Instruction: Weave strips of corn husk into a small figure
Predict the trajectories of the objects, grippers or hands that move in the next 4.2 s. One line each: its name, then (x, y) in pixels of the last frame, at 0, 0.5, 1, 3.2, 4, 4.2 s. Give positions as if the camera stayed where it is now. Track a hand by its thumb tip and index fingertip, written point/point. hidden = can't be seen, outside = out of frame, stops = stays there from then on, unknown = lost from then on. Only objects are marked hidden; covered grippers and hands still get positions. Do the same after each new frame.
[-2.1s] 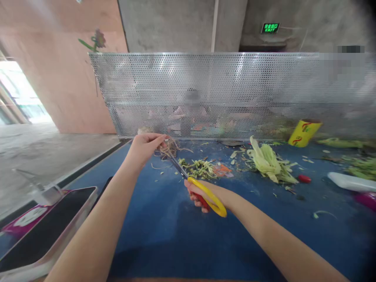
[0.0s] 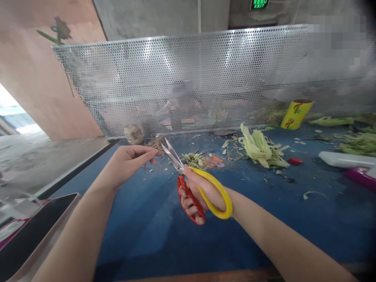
short piece of brown twine: (153, 157) (151, 159) (152, 162) (147, 170) (145, 172) (145, 173)
left hand: (157, 154)/(160, 158) (156, 156)/(159, 161) (157, 158)/(158, 166) (155, 164)/(155, 172) (157, 164)/(158, 171) unknown
right hand: (183, 162)/(185, 195) (187, 160)/(189, 194) (185, 164)/(188, 200) (189, 165)/(195, 203) (187, 165)/(191, 204) (187, 166)/(191, 205)

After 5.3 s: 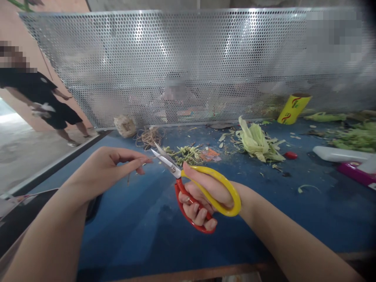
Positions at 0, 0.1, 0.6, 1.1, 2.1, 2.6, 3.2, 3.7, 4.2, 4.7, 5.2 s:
red and yellow scissors: (192, 184) (191, 184) (192, 185) (191, 186) (259, 147) (260, 151) (236, 179) (227, 180) (225, 176) (228, 187) (228, 187)
short piece of brown twine: (132, 172) (131, 173) (127, 174) (177, 180) (235, 188) (194, 177) (155, 166) (149, 173) stops
bunch of green corn husks: (255, 141) (255, 141) (255, 141) (255, 141) (255, 141) (255, 141) (255, 141) (255, 141) (255, 141) (255, 133) (246, 132)
left hand: (145, 161)/(149, 164) (143, 160)/(150, 162) (143, 160)/(143, 169) (140, 172)/(137, 180) (228, 190)/(231, 190) (186, 167)/(191, 165) (149, 166)/(150, 165) (147, 161)/(146, 161) (186, 162)/(181, 158) (209, 165)/(203, 161) (200, 170)/(200, 167)
right hand: (181, 162)/(188, 201) (181, 162)/(189, 201) (183, 161)/(192, 202) (180, 164)/(194, 202) (241, 129)/(240, 156) (235, 134)/(236, 159) (216, 187)/(223, 181) (218, 186)/(218, 179) (217, 184)/(212, 172) (253, 139)/(265, 139) (259, 143)/(264, 134)

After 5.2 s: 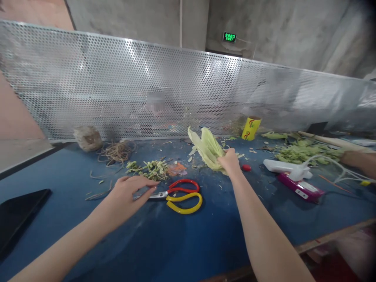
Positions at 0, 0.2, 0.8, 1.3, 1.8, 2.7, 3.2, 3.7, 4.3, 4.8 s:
bunch of green corn husks: (210, 149) (213, 136) (161, 166) (157, 162) (159, 199) (144, 168) (144, 169) (142, 166) (150, 158) (153, 160)
long pale corn husk leaf: hidden hidden (130, 156) (144, 219) (145, 178) (94, 224) (110, 267) (91, 257) (66, 244) (52, 260)
left hand: (155, 188)/(158, 185) (155, 188)/(160, 184) (144, 179)/(132, 168) (150, 196)/(157, 189) (161, 191)/(167, 185) (161, 200)/(161, 188) (158, 197)/(161, 202) unknown
right hand: (220, 159)/(225, 151) (216, 150)/(220, 143) (175, 183)/(174, 173) (168, 171)/(172, 173) (167, 173)/(170, 174) (164, 181)/(166, 167) (166, 178)/(168, 166) (167, 178)/(169, 167) (178, 170)/(181, 162) (178, 164)/(183, 161)

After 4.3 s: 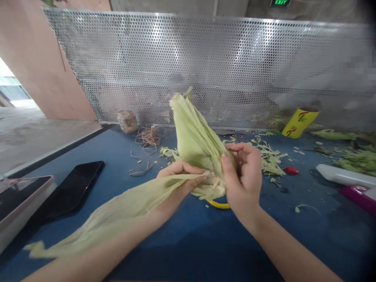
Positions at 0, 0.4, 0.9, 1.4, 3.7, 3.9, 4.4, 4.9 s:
bunch of green corn husks: (199, 143) (199, 144) (201, 137) (192, 141) (253, 128) (264, 126) (289, 155) (289, 155)
long pale corn husk leaf: (126, 210) (118, 222) (137, 210) (170, 235) outside (140, 208) (154, 178) (167, 171)
left hand: (205, 178)/(200, 175) (205, 179)/(201, 175) (204, 178)/(202, 162) (203, 181)/(205, 165) (229, 225)/(249, 230) (206, 179)/(208, 174) (204, 181)/(205, 177) (202, 182)/(202, 168)
right hand: (225, 160)/(230, 151) (224, 153)/(228, 150) (221, 165)/(227, 154) (220, 163)/(225, 153) (254, 142)/(256, 139) (277, 137)/(284, 135) (234, 145)/(231, 146) (209, 160)/(206, 160)

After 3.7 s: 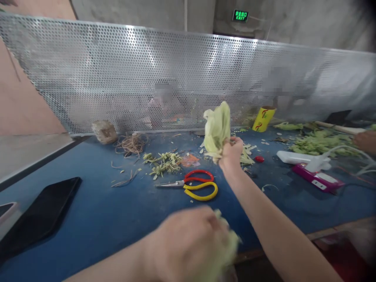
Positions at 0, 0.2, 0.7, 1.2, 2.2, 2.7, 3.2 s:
bunch of green corn husks: (217, 132) (229, 128) (236, 149) stops
long pale corn husk leaf: (222, 251) (125, 213) (138, 184) (150, 177) (151, 219) (161, 196) (168, 210)
left hand: (201, 211)/(218, 212) (185, 178)/(187, 174) (184, 180)/(185, 177) (182, 182)/(183, 169) (170, 182)/(163, 192) (164, 169)/(162, 178) (169, 173)/(167, 176)
right hand: (225, 141)/(227, 139) (243, 136)/(248, 134) (209, 146)/(207, 147) (188, 161)/(185, 162) (176, 176)/(176, 168) (177, 173)/(179, 173) (179, 163)/(177, 167)

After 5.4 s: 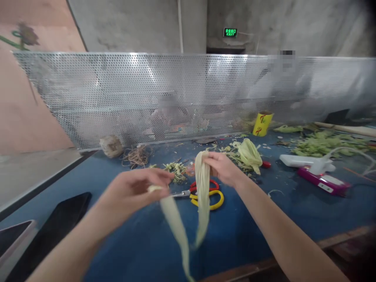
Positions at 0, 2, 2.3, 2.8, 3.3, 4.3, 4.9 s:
long pale corn husk leaf: (203, 196) (203, 198) (184, 229) (183, 228) (186, 232) (185, 221) (183, 225)
right hand: (202, 158)/(200, 160) (200, 160)/(200, 163) (182, 185)/(180, 192) (185, 190)/(187, 197) (183, 188)/(183, 195) (181, 189)/(182, 192) (181, 190)/(187, 197)

